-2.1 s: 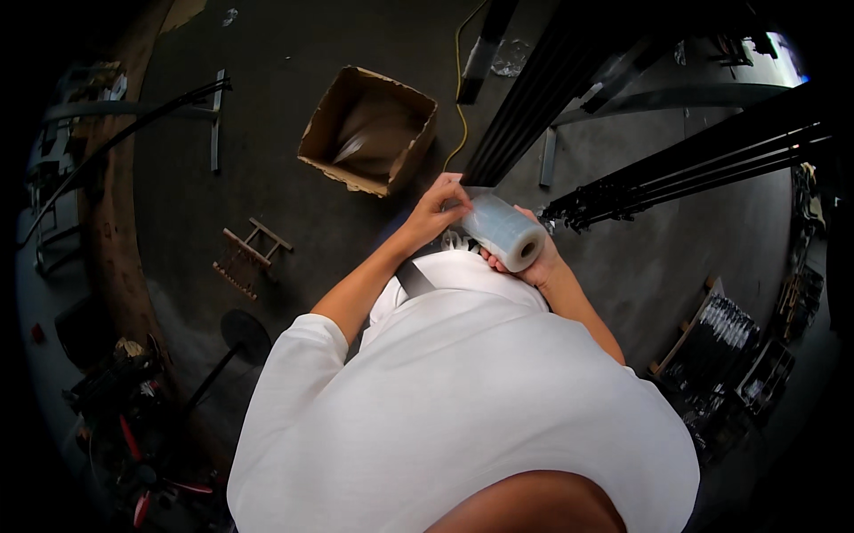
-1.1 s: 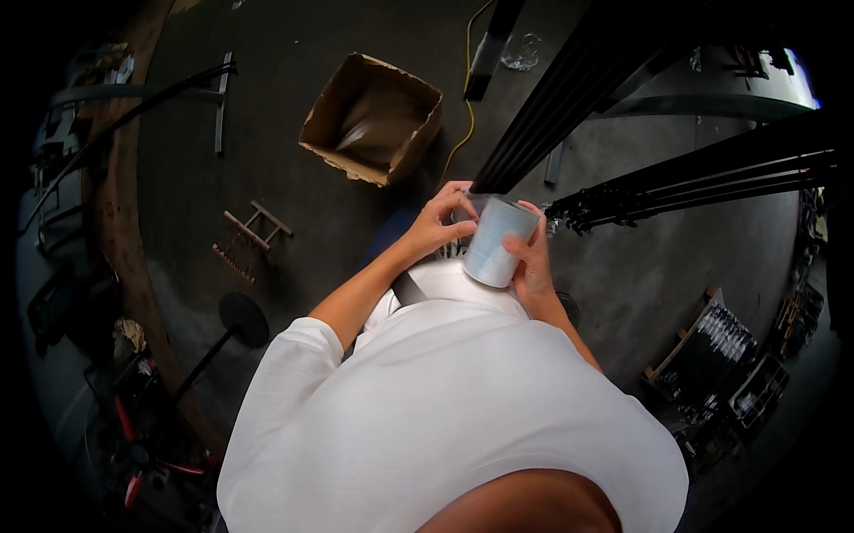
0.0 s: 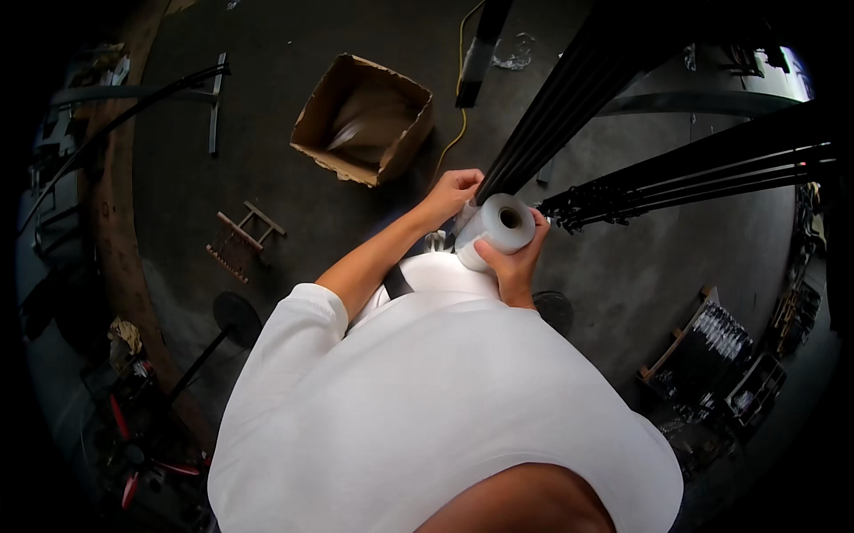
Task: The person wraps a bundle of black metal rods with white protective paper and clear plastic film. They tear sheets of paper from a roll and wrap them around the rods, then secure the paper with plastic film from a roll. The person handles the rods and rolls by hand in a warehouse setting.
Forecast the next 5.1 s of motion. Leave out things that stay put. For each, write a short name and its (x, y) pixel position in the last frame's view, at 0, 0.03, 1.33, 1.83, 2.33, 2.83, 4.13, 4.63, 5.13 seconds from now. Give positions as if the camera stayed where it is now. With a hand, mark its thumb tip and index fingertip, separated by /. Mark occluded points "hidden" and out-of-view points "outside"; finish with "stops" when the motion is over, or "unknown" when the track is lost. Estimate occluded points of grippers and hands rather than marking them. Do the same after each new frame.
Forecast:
roll of clear plastic film: (496, 229) (496, 229) (440, 160) (432, 170) (451, 162) (444, 156) (499, 242) (545, 264) (555, 254)
bundle of black metal rods: (558, 96) (558, 95) (566, 68) (576, 64) (576, 64) (576, 64) (606, 89) (574, 139) (551, 120)
left hand: (489, 187)/(485, 185) (485, 188)/(483, 186) (453, 208)/(459, 209) (429, 217)/(402, 167) (455, 200)/(453, 149) (452, 190)/(435, 141) (482, 280)/(489, 221) (531, 288)/(530, 244) (546, 213)/(546, 201)
right hand: (479, 244)/(523, 210) (480, 244)/(522, 208) (435, 174)/(424, 135) (431, 186)/(412, 149) (542, 199)/(538, 196) (479, 197)/(481, 194) (485, 173)/(465, 154) (521, 282)/(554, 256) (548, 251)/(567, 225)

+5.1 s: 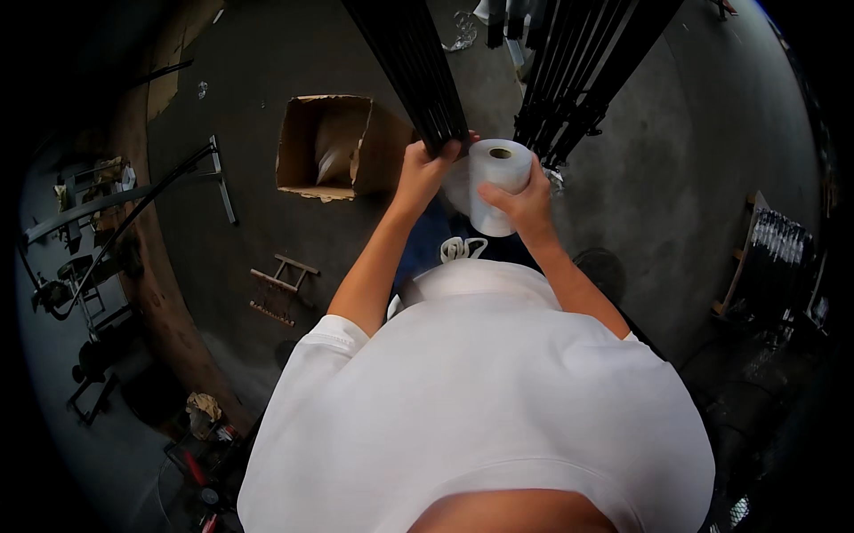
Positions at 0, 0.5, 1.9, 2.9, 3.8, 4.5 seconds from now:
roll of clear plastic film: (498, 184) (381, 161) (407, 226) (392, 210) (297, 197) (504, 37)
bundle of black metal rods: (411, 60) (369, 64) (363, 71) (323, 60) (188, 11) hidden
left hand: (459, 144)/(466, 136) (432, 171)/(430, 155) (415, 263)/(413, 203) (395, 249)/(390, 174) (309, 226)/(296, 171) (492, 80)/(517, 12)
right hand: (482, 182)/(502, 150) (425, 161)/(396, 153) (403, 194)/(398, 189) (335, 101)/(321, 97) (246, 103)/(253, 101) outside

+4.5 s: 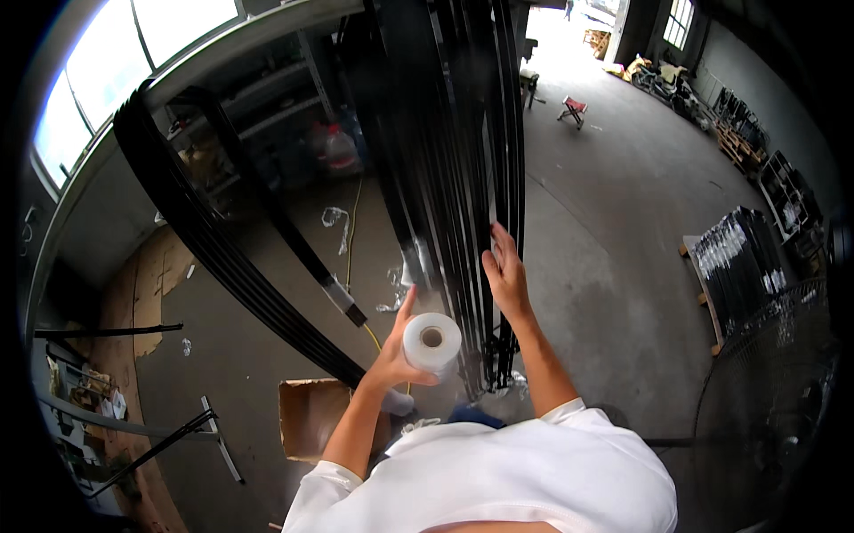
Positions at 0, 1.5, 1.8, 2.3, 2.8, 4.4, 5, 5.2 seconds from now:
roll of clear plastic film: (431, 344) (409, 323) (411, 325) (386, 345) (355, 335) (236, 84) outside outside
bundle of black metal rods: (430, 180) (430, 180) (381, 180) (322, 184) (300, 200) (303, 209) stops
left hand: (433, 378)/(433, 317) (410, 355)/(415, 302) (410, 361)/(418, 298) (387, 373)/(387, 308) (359, 368)/(356, 298) (218, 356)/(138, 266) outside outside
right hand: (485, 252)/(494, 226) (500, 252)/(487, 247) (388, 234)/(380, 218) (327, 244)/(319, 251) (283, 241)/(280, 246) (212, 199)/(272, 73) outside outside

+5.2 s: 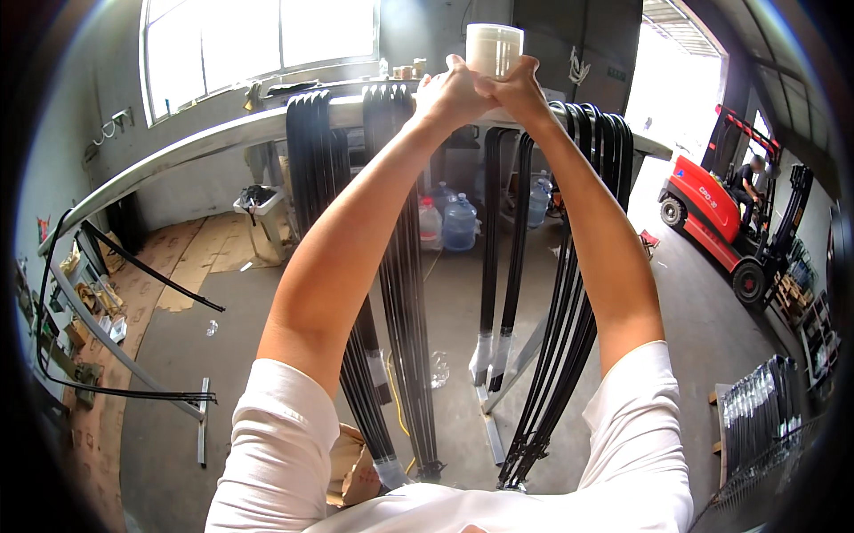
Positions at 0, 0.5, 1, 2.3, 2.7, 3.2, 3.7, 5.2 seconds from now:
bundle of black metal rods: (404, 273) (404, 273) (404, 273) (404, 273) (404, 273) (404, 273) (404, 273) (408, 423)
white protective paper sheet: hidden hidden hidden (325, 478) (321, 479) (312, 483) (473, 500) (439, 515)
left hand: (502, 104)/(458, 67) (498, 91)/(449, 54) (262, 517)/(233, 505) (334, 482)/(335, 483) (330, 486)/(331, 486) (333, 504)/(331, 504) (408, 474)/(401, 453) (428, 490)/(425, 489)
right hand: (467, 74)/(509, 62) (509, 52)/(538, 50) (382, 500)/(335, 387) (373, 505)/(373, 505) (368, 507)/(366, 506) (335, 507)/(321, 478) (488, 483)/(486, 483) (444, 502)/(439, 492)

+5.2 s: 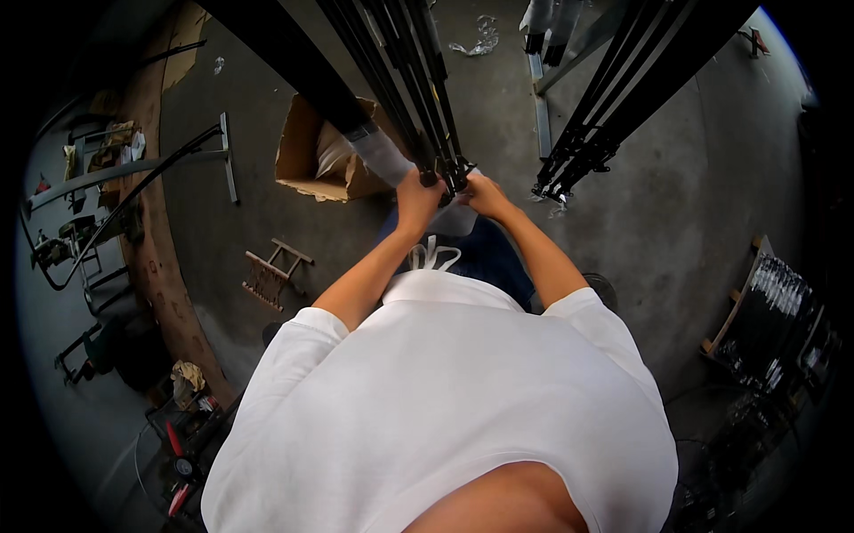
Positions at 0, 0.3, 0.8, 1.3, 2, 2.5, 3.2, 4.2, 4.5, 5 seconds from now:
bundle of black metal rods: (404, 80) (408, 82) (405, 80) (405, 85) (412, 85) (417, 91) (413, 89) (426, 107) (420, 109) (407, 110)
white protective paper sheet: (454, 219) (444, 221) (447, 235) (442, 235) (448, 217) (451, 226) (438, 229) (450, 236) (455, 238) (460, 244)
left hand: (438, 182)/(435, 180) (445, 183)/(442, 180) (446, 188)/(446, 183) (442, 193)/(434, 176) (451, 176)/(453, 167) (458, 183)/(467, 167) (457, 176)/(464, 163) (446, 190)/(449, 178) (446, 195)/(450, 177) (442, 197)/(437, 192)
right hand: (461, 200)/(457, 184) (459, 203)/(455, 185) (461, 232)/(467, 230) (450, 227)/(453, 220) (464, 218)/(461, 210) (470, 226)/(468, 216) (465, 223)/(464, 214) (468, 219)/(457, 197) (462, 213)/(457, 203) (464, 213)/(453, 187)

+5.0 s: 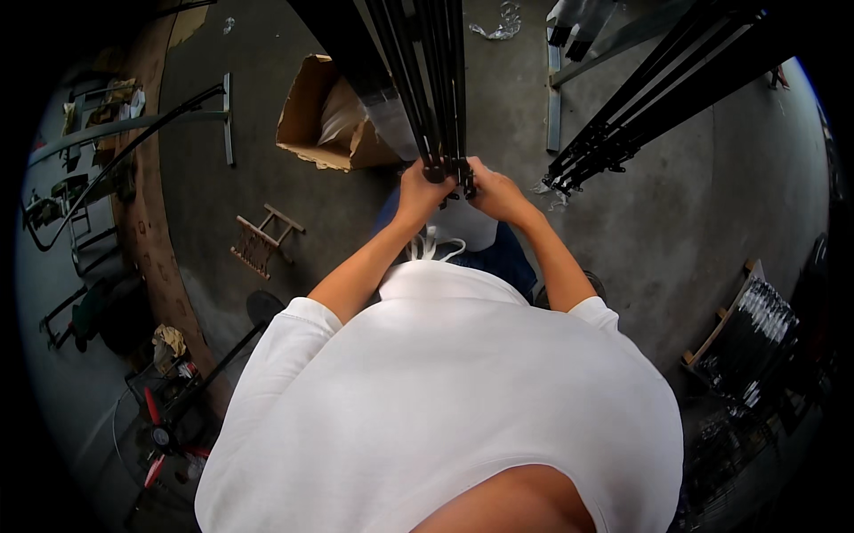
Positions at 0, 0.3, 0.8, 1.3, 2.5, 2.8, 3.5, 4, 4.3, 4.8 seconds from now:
bundle of black metal rods: (430, 83) (433, 81) (439, 79) (452, 85) (458, 74) (455, 68) (438, 83) (463, 83) (464, 83) (473, 85)
white protective paper sheet: (466, 227) (462, 228) (462, 229) (469, 230) (478, 231) (485, 236) (484, 243) (496, 225) (499, 212) (459, 215)
left hand: (454, 176)/(449, 171) (452, 174)/(447, 164) (438, 171)/(444, 156) (442, 187)/(446, 183) (444, 152)/(453, 126) (440, 145)/(453, 126) (463, 160)/(481, 146) (482, 174)/(498, 162) (475, 174)/(489, 159) (472, 187)/(482, 170)
right hand: (474, 195)/(465, 168) (474, 206)/(454, 173) (474, 212)/(448, 186) (480, 213)/(456, 185) (489, 217)/(470, 191) (493, 225)/(470, 196) (466, 217)/(454, 183) (503, 205)/(494, 200) (515, 220)/(505, 223) (488, 198)/(487, 189)

